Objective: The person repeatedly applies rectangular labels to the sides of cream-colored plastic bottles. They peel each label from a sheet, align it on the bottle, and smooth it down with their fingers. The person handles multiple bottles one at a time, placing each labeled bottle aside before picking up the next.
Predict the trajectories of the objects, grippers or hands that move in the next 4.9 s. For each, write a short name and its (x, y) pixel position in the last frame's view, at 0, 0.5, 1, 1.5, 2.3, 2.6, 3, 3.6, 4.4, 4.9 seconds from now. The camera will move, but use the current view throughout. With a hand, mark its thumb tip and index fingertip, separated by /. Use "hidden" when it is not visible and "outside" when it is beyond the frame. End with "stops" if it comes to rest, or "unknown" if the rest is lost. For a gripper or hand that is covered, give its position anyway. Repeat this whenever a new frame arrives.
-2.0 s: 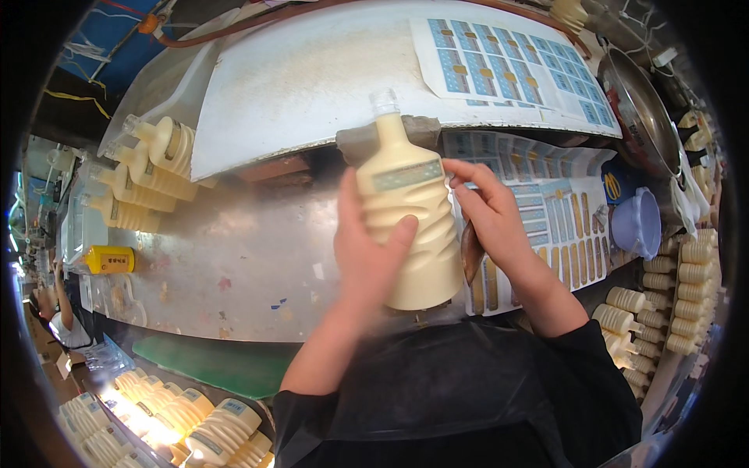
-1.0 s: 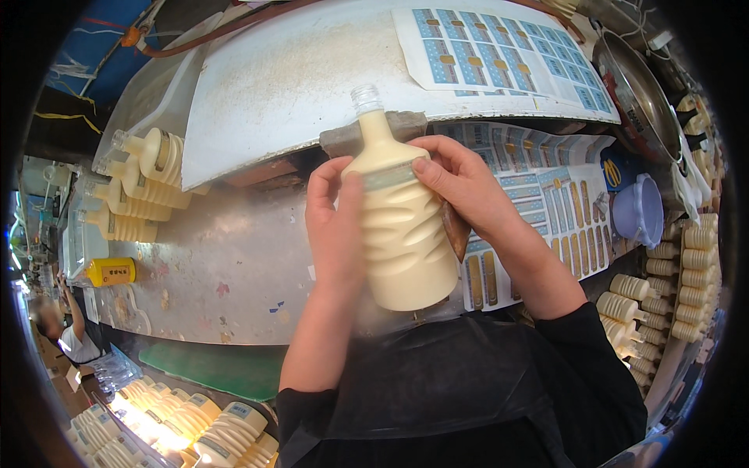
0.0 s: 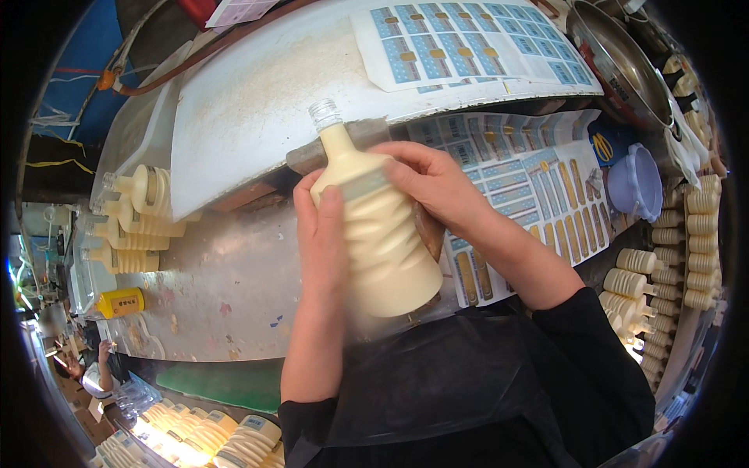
cream ribbed bottle: (377, 228) (377, 228) (374, 226) (376, 227) (377, 239) (374, 244) (382, 229) (378, 230) (379, 224) (375, 216)
brown flat scraper: (431, 232) (430, 233) (392, 122) (392, 128) (328, 137) (311, 143) (393, 127) (349, 132) (385, 125) (408, 149)
left hand: (323, 185)/(328, 170) (324, 186)/(329, 171) (276, 189)/(328, 167) (313, 192)/(334, 174) (305, 190)/(342, 170) (314, 186)/(337, 168) (326, 188)/(339, 170) (302, 192)/(340, 166) (320, 190)/(335, 172) (392, 242)/(327, 192)
right hand: (382, 166)/(368, 157) (383, 163)/(368, 157) (398, 111)/(391, 85) (402, 127)/(402, 93) (343, 146)/(331, 109) (332, 159)/(316, 120) (406, 128)/(401, 93) (367, 131)/(359, 95) (402, 126)/(396, 92) (418, 154)/(413, 120)

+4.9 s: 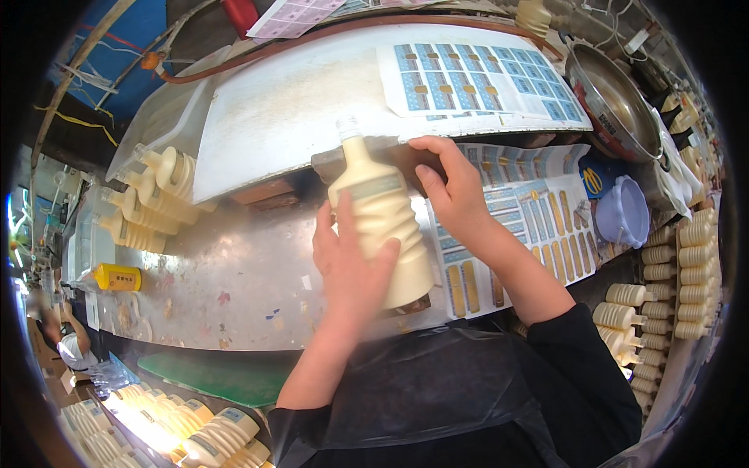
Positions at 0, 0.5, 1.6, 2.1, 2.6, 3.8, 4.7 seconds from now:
cream ribbed bottle: (379, 220) (370, 182) (369, 224) (375, 227) stops
brown flat scraper: (413, 164) hidden (377, 206) (436, 192) hidden (512, 223) hidden
left hand: (391, 245)/(341, 194) (389, 238)/(340, 194) (390, 252)/(328, 212) (394, 273)/(335, 229) (386, 278)/(333, 238) (378, 287)/(334, 246) (375, 287)/(335, 249)
right hand: (421, 169)/(420, 141) (336, 245)/(331, 238) (402, 211)/(391, 200) (451, 190)/(448, 173) (475, 317)/(473, 298) (508, 181)/(510, 159) (451, 256)/(443, 249)

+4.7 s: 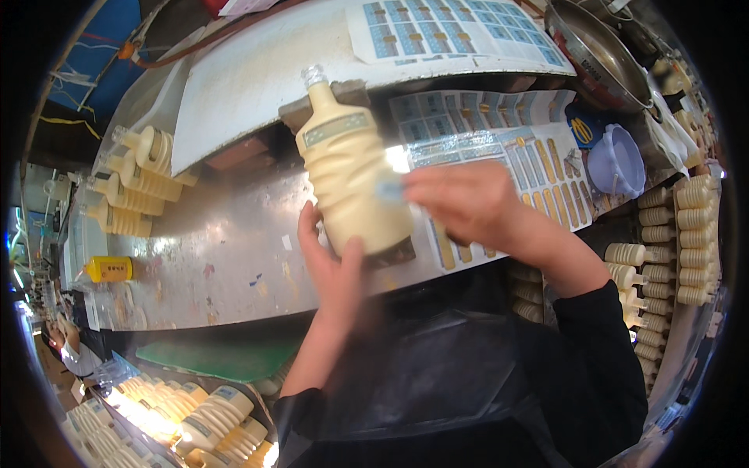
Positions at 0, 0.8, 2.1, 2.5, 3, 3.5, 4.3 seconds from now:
blue barcode label: (390, 188) (371, 225) stops
left hand: (353, 240)/(310, 205) (360, 227)/(317, 198) (378, 231)/(318, 198) (349, 225)/(313, 194) (352, 224)/(315, 195) (355, 224)/(315, 195) (362, 232)/(315, 196)
right hand: (428, 196)/(418, 188) (388, 228)/(406, 178) (383, 215)/(393, 191) (386, 204)/(388, 184) (381, 209)/(390, 191) (381, 212)/(391, 190) (384, 222)/(390, 188)

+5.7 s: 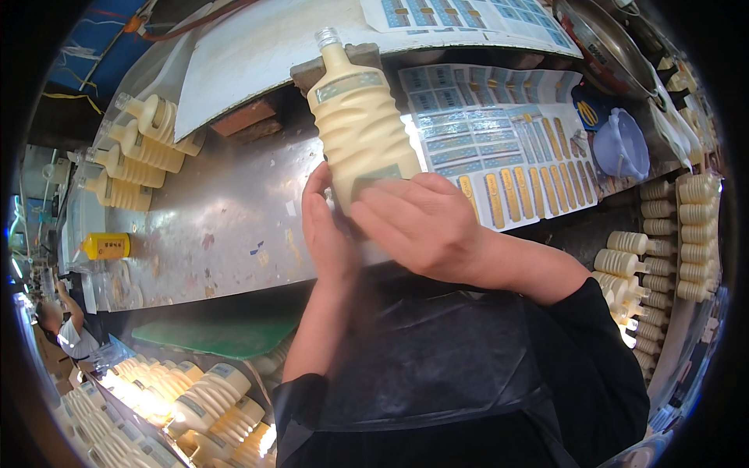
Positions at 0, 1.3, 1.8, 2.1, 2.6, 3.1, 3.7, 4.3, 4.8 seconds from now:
cream ribbed bottle: (362, 131) (351, 138) (347, 138) (354, 138) (365, 131) (356, 125) (358, 125) (355, 128) (352, 132)
brown flat scraper: hidden (417, 179) (390, 186) (388, 182) (385, 174) (383, 168) (388, 167) (375, 178) (442, 241)
blue barcode label: (376, 179) (368, 199) (362, 209) (373, 200) (393, 181) (382, 187) (378, 181) hidden hidden
left hand: (307, 193)/(323, 164) (345, 183)/(309, 162) (335, 190)/(310, 167) (326, 185)/(316, 169) (334, 195)/(338, 175) (348, 194)/(337, 171) (375, 192)/(327, 167) (376, 204)/(338, 172) (365, 205)/(325, 173)
right hand: (379, 235)/(369, 220) (427, 210)/(421, 203) (420, 220)/(407, 205) (398, 246)/(377, 232) (383, 242)/(357, 222) (398, 171)/(393, 148) (409, 173)/(403, 148) (397, 210)/(382, 198) (410, 177)/(396, 158)

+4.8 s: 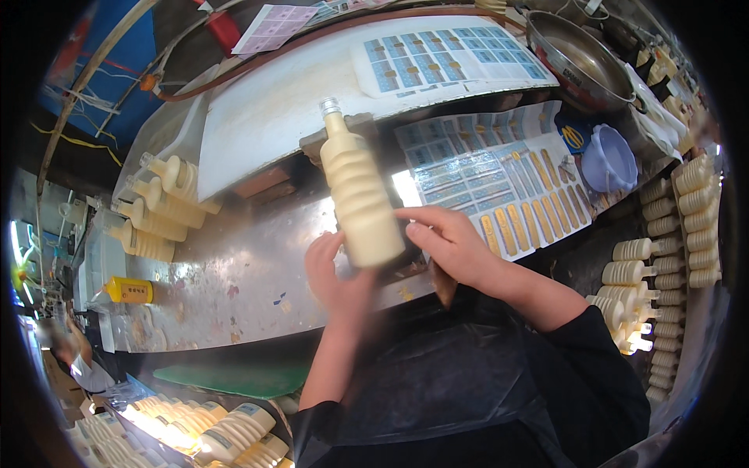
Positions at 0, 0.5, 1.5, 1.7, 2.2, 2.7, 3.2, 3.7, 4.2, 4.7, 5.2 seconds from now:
cream ribbed bottle: (358, 193) (365, 189) (367, 183) (362, 178) (362, 178) (362, 178) (362, 178) (367, 183) (366, 189) (366, 196) (366, 198)
brown flat scraper: (442, 282) (449, 277) (466, 265) (451, 263) (422, 212) (409, 201) stops
gold strip label: (467, 238) (467, 238) (414, 202) (395, 195) (353, 166) (347, 160) (345, 161) (349, 161) stops
left hand: (374, 256)/(338, 231) (378, 254)/(357, 222) (421, 236)/(406, 221) (401, 208)/(388, 198) (333, 176)/(331, 172) (329, 178)/(324, 188) (323, 179)/(319, 186) (336, 160)/(322, 161) (337, 162)/(323, 161) (328, 155)/(323, 159) (336, 158)/(324, 165)
right hand: (410, 230)/(398, 214) (476, 264)/(474, 246) (427, 202)/(410, 203) (411, 201)/(391, 192) (377, 164)/(379, 173) (372, 152)/(381, 158) (367, 157)/(378, 159) (362, 153)/(366, 152) (360, 155)/(369, 153) (361, 145)/(368, 150) (359, 151)/(371, 153)

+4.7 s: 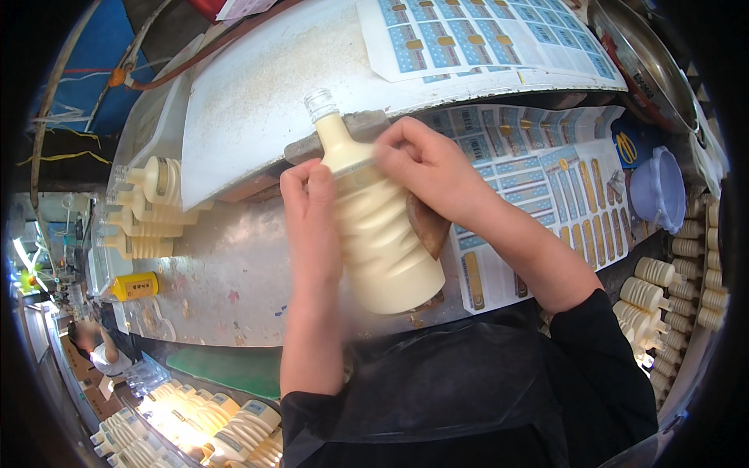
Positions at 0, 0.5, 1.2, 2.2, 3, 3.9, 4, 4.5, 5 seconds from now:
brown flat scraper: (428, 227) (425, 230) (427, 229) (431, 205) (424, 227) (420, 227) (418, 230) (421, 227) (425, 236)
left hand: (324, 166)/(320, 163) (335, 169)/(322, 169) (336, 170)/(325, 160) (326, 172)/(323, 159) (297, 181)/(338, 163) (317, 171)/(345, 158) (325, 169)/(348, 160) (321, 176)/(340, 160) (325, 182)/(335, 165)
right hand: (369, 156)/(380, 153) (366, 163)/(384, 157) (374, 157)/(383, 158) (398, 131)/(388, 145) (372, 169)/(393, 147) (357, 171)/(394, 145) (356, 175)/(396, 144) (355, 175)/(399, 145) (359, 174)/(398, 151)

